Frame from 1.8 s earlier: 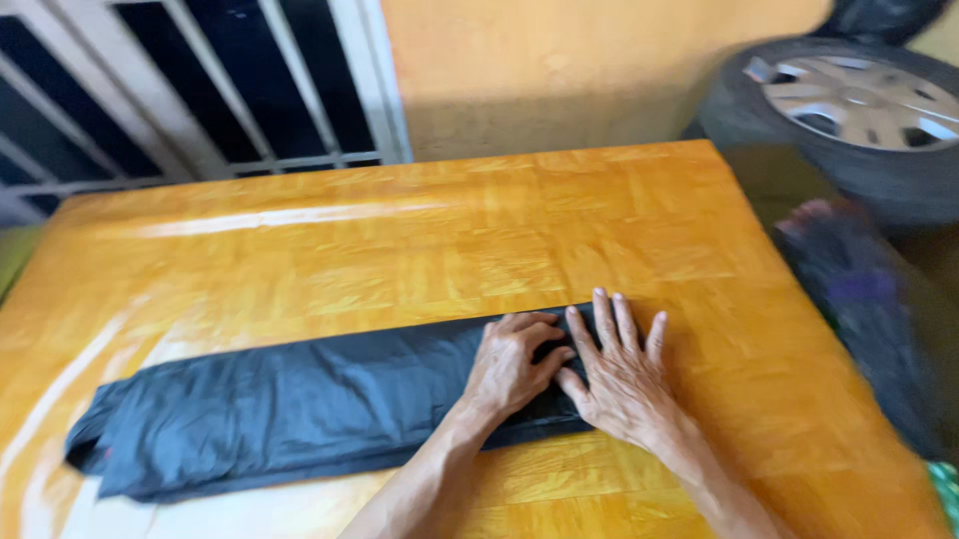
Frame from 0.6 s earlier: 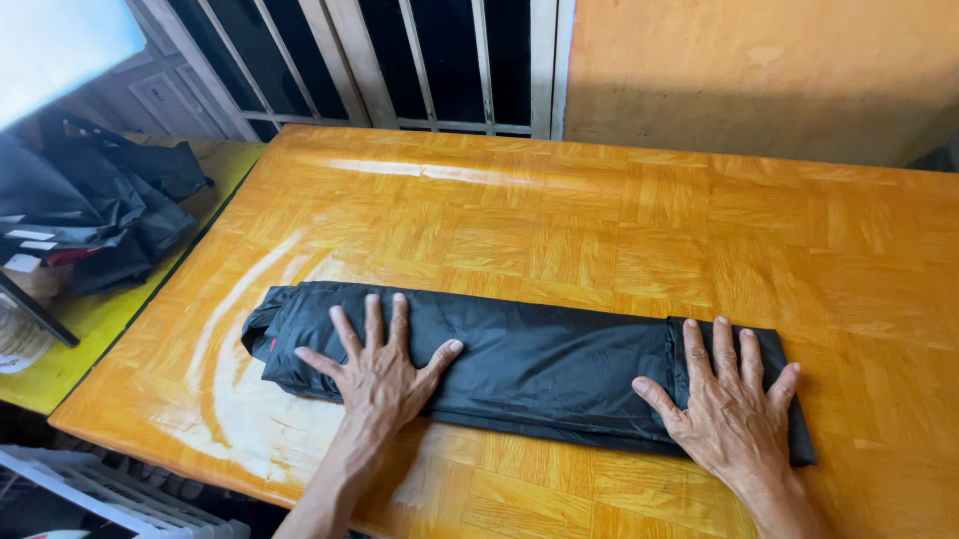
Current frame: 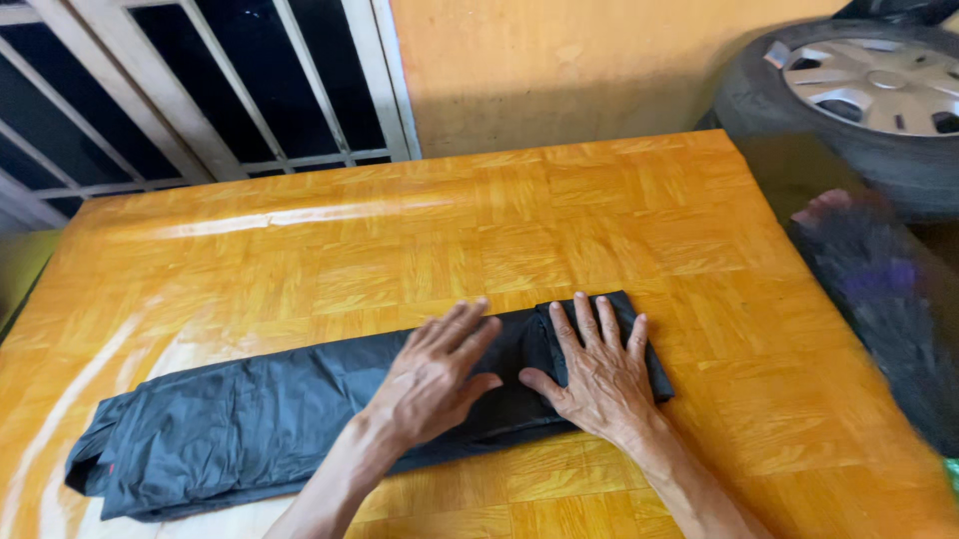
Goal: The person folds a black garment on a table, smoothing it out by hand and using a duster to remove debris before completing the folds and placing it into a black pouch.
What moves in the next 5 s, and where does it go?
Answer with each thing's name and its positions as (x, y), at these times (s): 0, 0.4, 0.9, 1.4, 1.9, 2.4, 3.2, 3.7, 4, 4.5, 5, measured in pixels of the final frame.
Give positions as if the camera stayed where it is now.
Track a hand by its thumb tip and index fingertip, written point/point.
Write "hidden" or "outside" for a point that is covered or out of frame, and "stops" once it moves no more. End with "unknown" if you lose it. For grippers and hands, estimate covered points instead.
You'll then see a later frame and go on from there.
black garment: (360, 407) (366, 402) (363, 390) (362, 385) (364, 385) (360, 390) (323, 417) (291, 415) (295, 415) (306, 414) (337, 408)
left hand: (496, 390)/(492, 329) (549, 376)/(554, 352) (551, 378)/(554, 355) (556, 385)/(566, 351) (559, 387)/(566, 351) (559, 388)/(564, 353) (535, 383)/(549, 348) (440, 294)/(462, 296) (468, 352)/(458, 334) (465, 354)/(453, 335) (477, 382)/(449, 327)
right hand: (525, 385)/(558, 313) (536, 389)/(563, 314) (540, 414)/(599, 306) (572, 381)/(616, 304) (632, 302)/(614, 286) (623, 308)/(622, 297) (567, 387)/(592, 366) (542, 430)/(495, 388) (535, 442)/(482, 390) (468, 376)/(489, 320) (490, 378)/(510, 318)

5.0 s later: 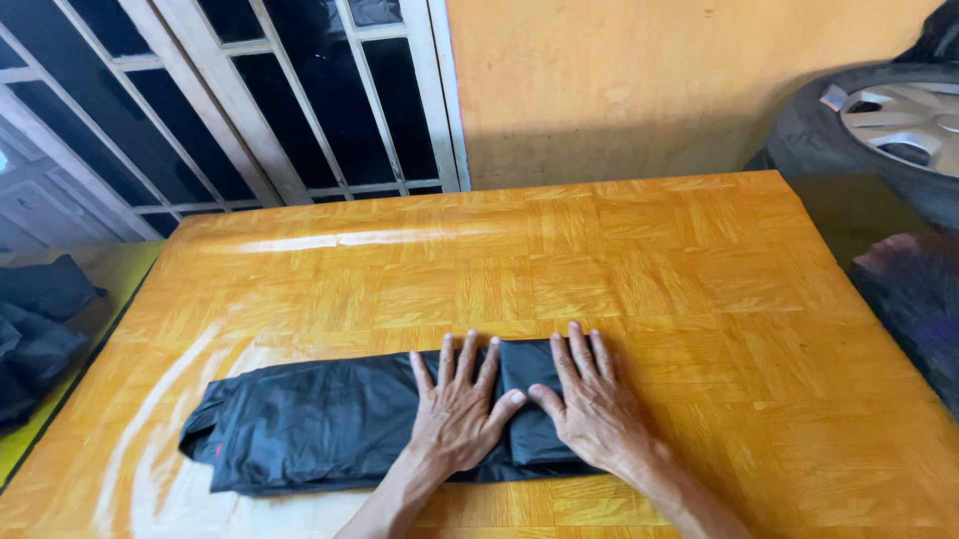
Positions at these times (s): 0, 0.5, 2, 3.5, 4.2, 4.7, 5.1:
black garment: (393, 416) (466, 394) (462, 399) (470, 397) (467, 394) (466, 394) (486, 397)
left hand: (526, 403)/(501, 348) (608, 435)/(602, 388) (610, 438)/(595, 362) (601, 454)/(590, 417) (601, 450)/(602, 412) (603, 449)/(594, 420) (586, 438)/(567, 439)
right hand: (537, 402)/(560, 344) (623, 396)/(642, 342) (659, 376)/(665, 341) (598, 396)/(591, 349) (593, 393)/(641, 336) (593, 392)/(595, 338) (576, 390)/(566, 344)

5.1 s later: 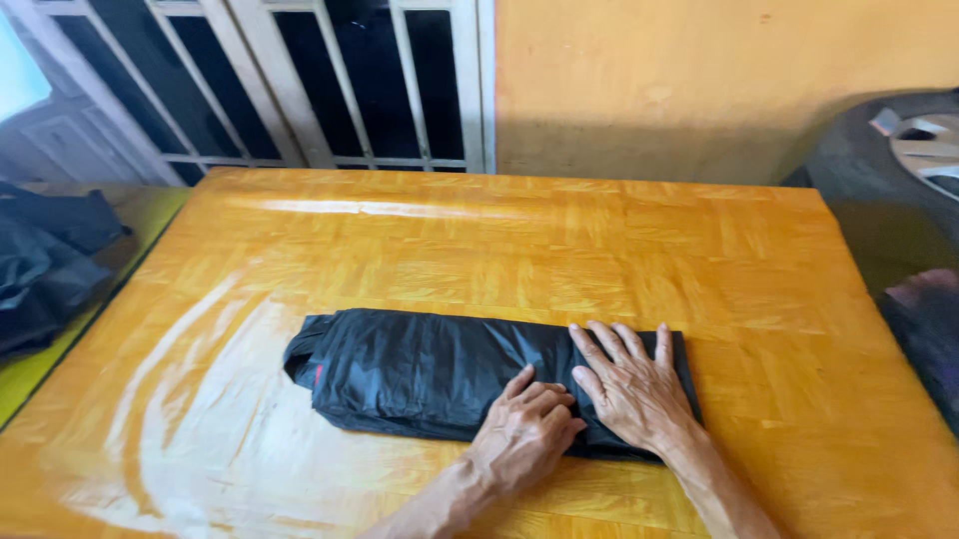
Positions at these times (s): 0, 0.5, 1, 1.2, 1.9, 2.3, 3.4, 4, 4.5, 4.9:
black garment: (487, 380) (502, 380) (503, 361) (504, 360) (507, 358) (562, 377) (559, 375) (559, 380) stops
left hand: (583, 432)/(563, 431) (420, 424)/(398, 459) (428, 369)/(382, 387) (432, 344)/(410, 348) (434, 367)/(437, 376) (442, 412)/(495, 355) (436, 411)/(466, 335) (508, 387)/(517, 365) (553, 368)/(548, 350) (566, 401)/(579, 358)
right hand: (578, 384)/(574, 337) (577, 383)/(571, 335) (573, 375)/(577, 329) (574, 374)/(579, 330) (575, 375)/(578, 331) (583, 380)/(582, 346) (576, 377)/(578, 345) (580, 387)/(578, 356) (597, 382)/(592, 325) (628, 349)/(628, 305)

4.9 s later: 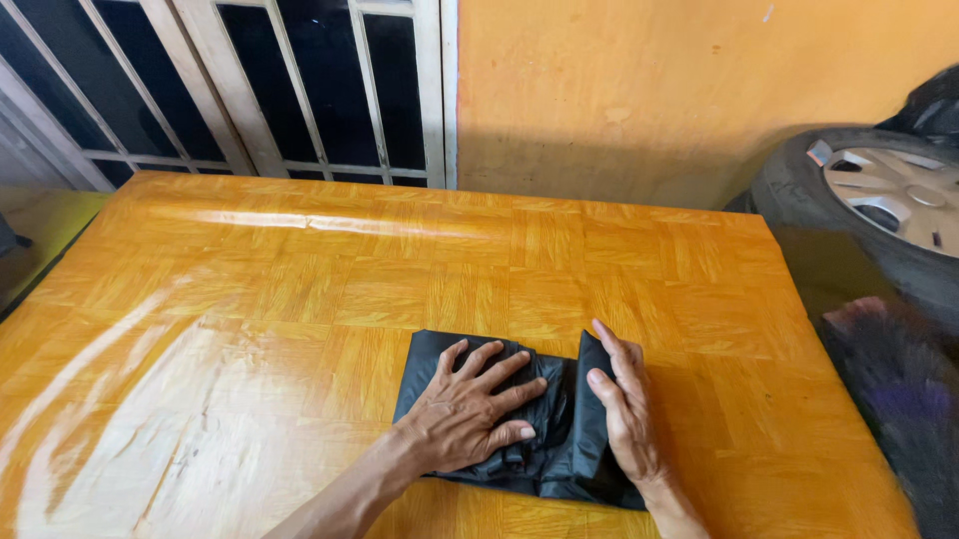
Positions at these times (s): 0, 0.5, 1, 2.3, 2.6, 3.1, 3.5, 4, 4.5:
black garment: (521, 416) (519, 410) (523, 410) (530, 410) (526, 414) (527, 420) (536, 413) (509, 409) (485, 407)
left hand: (534, 439)/(546, 390) (528, 450)/(541, 419) (536, 451)/(542, 425) (535, 463)/(535, 451) (532, 461)/(548, 399) (550, 457)/(550, 412) (549, 444)/(548, 403) (526, 413)/(527, 402) (482, 431)/(486, 410)
right hand: (596, 380)/(596, 333) (549, 385)/(547, 341) (546, 387)/(545, 341) (536, 396)/(544, 348) (542, 402)/(555, 346) (566, 392)/(602, 335) (630, 373)/(603, 376) (615, 354)/(540, 356) (528, 354)/(528, 318)

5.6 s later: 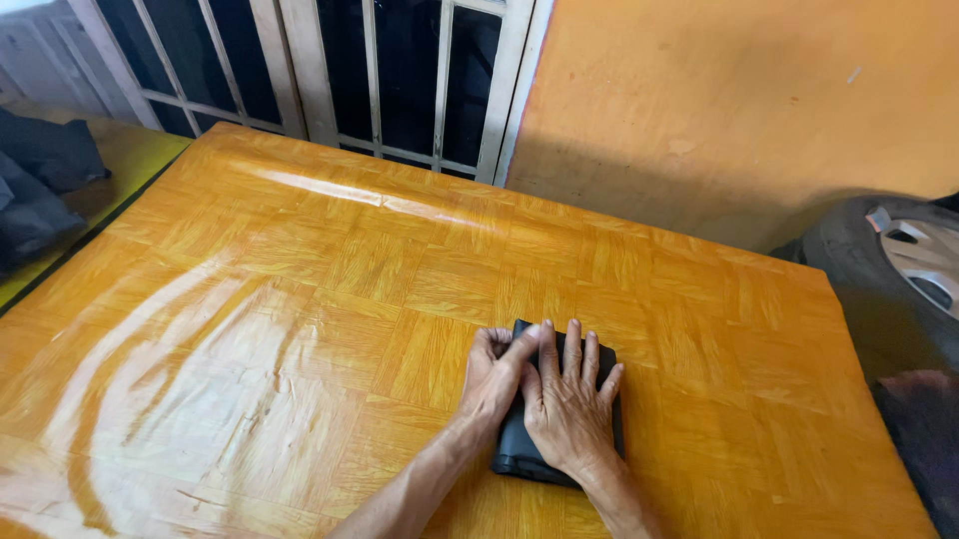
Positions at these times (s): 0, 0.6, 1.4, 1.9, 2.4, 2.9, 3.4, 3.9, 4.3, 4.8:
black garment: (557, 407) (582, 367) (590, 375) (610, 386) (630, 392) (577, 406) (565, 386) (557, 352) (581, 343) (556, 372)
left hand: (529, 340)/(518, 348) (559, 367)/(516, 286) (575, 414)/(540, 371) (580, 413)/(550, 379) (594, 419)/(562, 394) (575, 375)/(556, 309) (550, 350)/(536, 306) (533, 326)/(508, 290) (562, 353)/(547, 315) (573, 369)/(518, 289)
right hand: (525, 379)/(549, 333) (588, 372)/(609, 334) (566, 419)/(625, 363) (558, 412)/(594, 396) (568, 368)/(584, 371) (575, 335)/(603, 311) (603, 338)/(619, 322) (582, 359)/(603, 350) (562, 391)/(581, 347) (598, 385)/(595, 338)

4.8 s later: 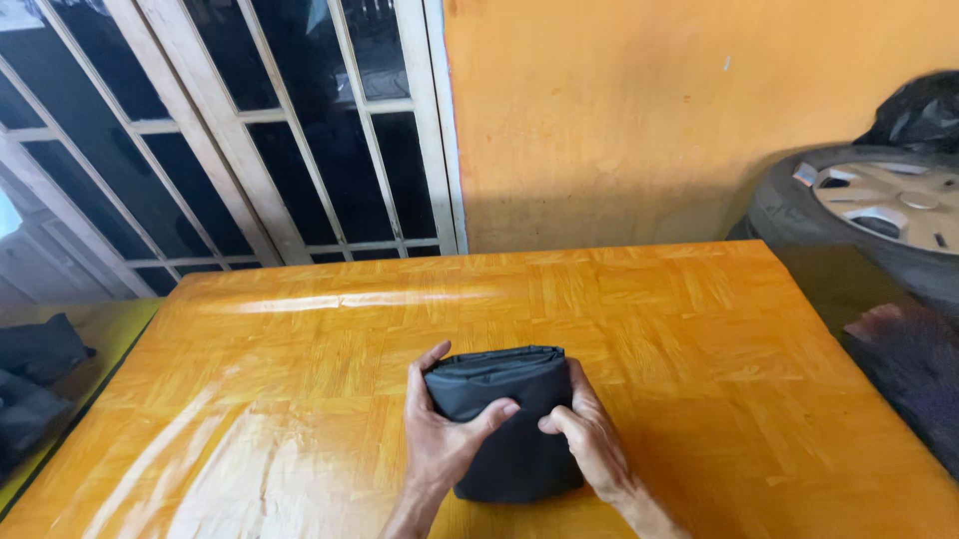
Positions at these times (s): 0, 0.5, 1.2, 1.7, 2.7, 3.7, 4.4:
black garment: (506, 419) (521, 450) (521, 455) (507, 443) (284, 461) (301, 454) (305, 459)
black pouch with red zipper: hidden hidden hidden hidden outside outside (166, 469)
left hand: (515, 413)/(453, 353) (500, 385)/(479, 392) (543, 441)/(504, 392) (515, 430)/(497, 379) (264, 445)/(241, 414) outside outside/(124, 525)
right hand: (548, 420)/(538, 375) (550, 377)/(559, 397) (534, 380)/(559, 403) (516, 370)/(549, 393) (273, 394)/(327, 391) stops

